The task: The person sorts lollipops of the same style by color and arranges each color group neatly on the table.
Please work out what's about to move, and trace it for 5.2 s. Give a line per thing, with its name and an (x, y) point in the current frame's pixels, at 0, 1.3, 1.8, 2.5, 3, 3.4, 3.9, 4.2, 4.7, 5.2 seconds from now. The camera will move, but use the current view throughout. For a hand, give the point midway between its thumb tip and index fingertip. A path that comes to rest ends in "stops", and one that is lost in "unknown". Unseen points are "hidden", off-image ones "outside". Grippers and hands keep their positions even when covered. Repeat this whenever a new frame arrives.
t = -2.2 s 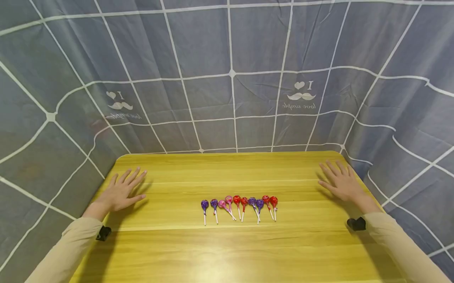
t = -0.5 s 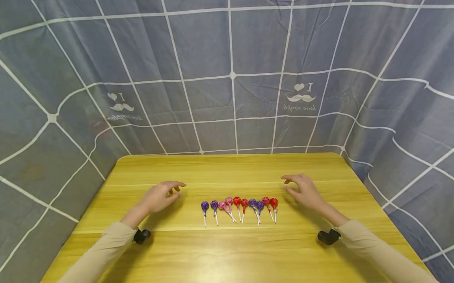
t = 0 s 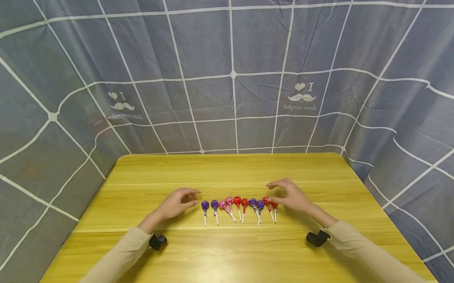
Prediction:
purple lollipop: (205, 207) (205, 207) (205, 206) (205, 206) (204, 206) (203, 205) (198, 201) (192, 190) (196, 173) (203, 165)
purple lollipop: (260, 206) (260, 206) (260, 205) (260, 206) (263, 201) (264, 200) (265, 192) (262, 188) (253, 173) (242, 164)
left hand: (197, 198) (204, 205) (203, 205) (203, 205) (203, 206) (202, 204) (197, 200) (192, 189) (194, 171) (200, 163)
right hand: (265, 194) (257, 206) (256, 206) (257, 207) (260, 203) (261, 200) (262, 192) (260, 187) (251, 173) (239, 164)

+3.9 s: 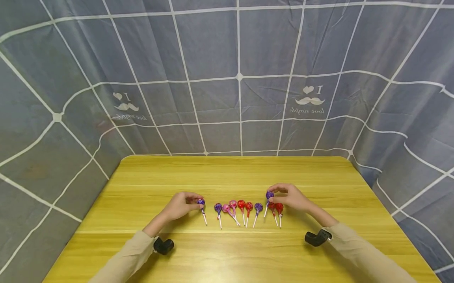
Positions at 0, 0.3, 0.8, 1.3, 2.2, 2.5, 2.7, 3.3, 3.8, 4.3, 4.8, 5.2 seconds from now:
purple lollipop: (201, 204) (196, 193) (200, 176) (207, 167) (217, 158) (221, 157) stops
purple lollipop: (270, 196) (268, 192) (258, 176) (246, 167) (233, 158) stops
left hand: (200, 203) (195, 191) (198, 174) (204, 165) (214, 157) (218, 155) stops
right hand: (267, 196) (265, 191) (256, 176) (244, 167) (232, 157) stops

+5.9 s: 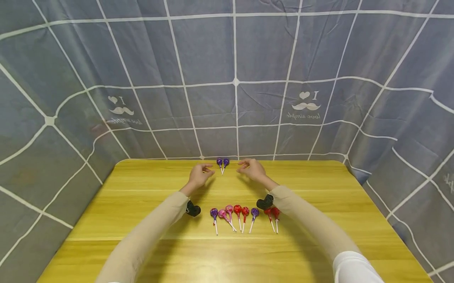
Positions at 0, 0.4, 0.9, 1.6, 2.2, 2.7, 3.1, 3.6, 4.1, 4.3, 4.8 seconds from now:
left hand: (210, 169) (205, 176) (200, 187) (207, 205) (213, 211) (214, 212) (214, 213) (213, 213) (211, 212) (212, 212) (209, 208)
right hand: (236, 167) (244, 174) (253, 185) (257, 202) (252, 211) (251, 212) (252, 213) (252, 213) (253, 212) (254, 209) (256, 206)

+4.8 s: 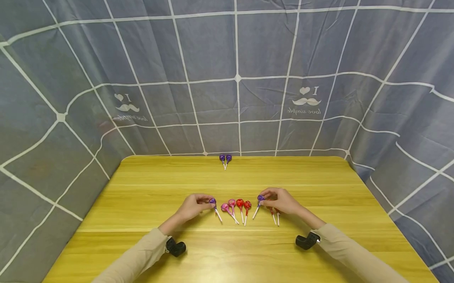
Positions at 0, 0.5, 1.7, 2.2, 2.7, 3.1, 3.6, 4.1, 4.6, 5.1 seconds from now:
purple lollipop: (213, 202) (214, 189) (235, 169) (234, 158) (238, 157) (240, 157) stops
purple lollipop: (260, 200) (263, 191) (249, 169) (247, 162) stops
left hand: (212, 202) (213, 189) (232, 169) (233, 159) (236, 156) stops
right hand: (257, 200) (260, 191) (248, 169) (246, 162) (245, 157) stops

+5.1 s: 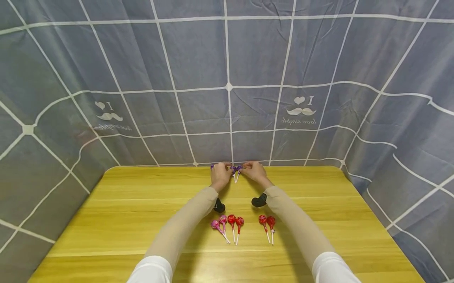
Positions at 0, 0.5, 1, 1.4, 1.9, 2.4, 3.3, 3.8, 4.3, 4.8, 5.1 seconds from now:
left hand: (230, 167) (225, 169) (221, 175) (215, 179) (214, 194) (218, 207) (230, 215) (232, 217) stops
right hand: (239, 168) (242, 169) (246, 172) (246, 179) (248, 191) (249, 203) (238, 216) (238, 218) stops

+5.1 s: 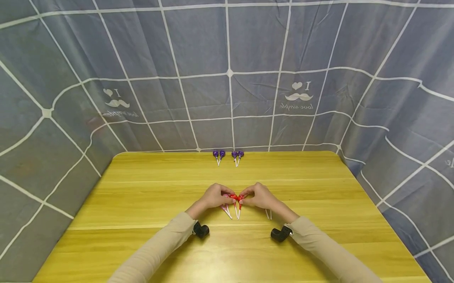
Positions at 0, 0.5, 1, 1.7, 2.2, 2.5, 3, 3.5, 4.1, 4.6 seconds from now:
red lollipop: (234, 198) (234, 198) (233, 194) (219, 174) (214, 169) stops
red lollipop: (240, 200) (242, 198) (243, 194) (232, 178) (226, 171) (223, 168) stops
left hand: (233, 199) (233, 199) (233, 194) (218, 174) (212, 168) (212, 167) (212, 168) (212, 168) (210, 167) (214, 169)
right hand: (237, 201) (239, 199) (240, 194) (229, 180) (223, 170) (221, 168) (218, 169) (218, 168) (221, 166) (230, 166)

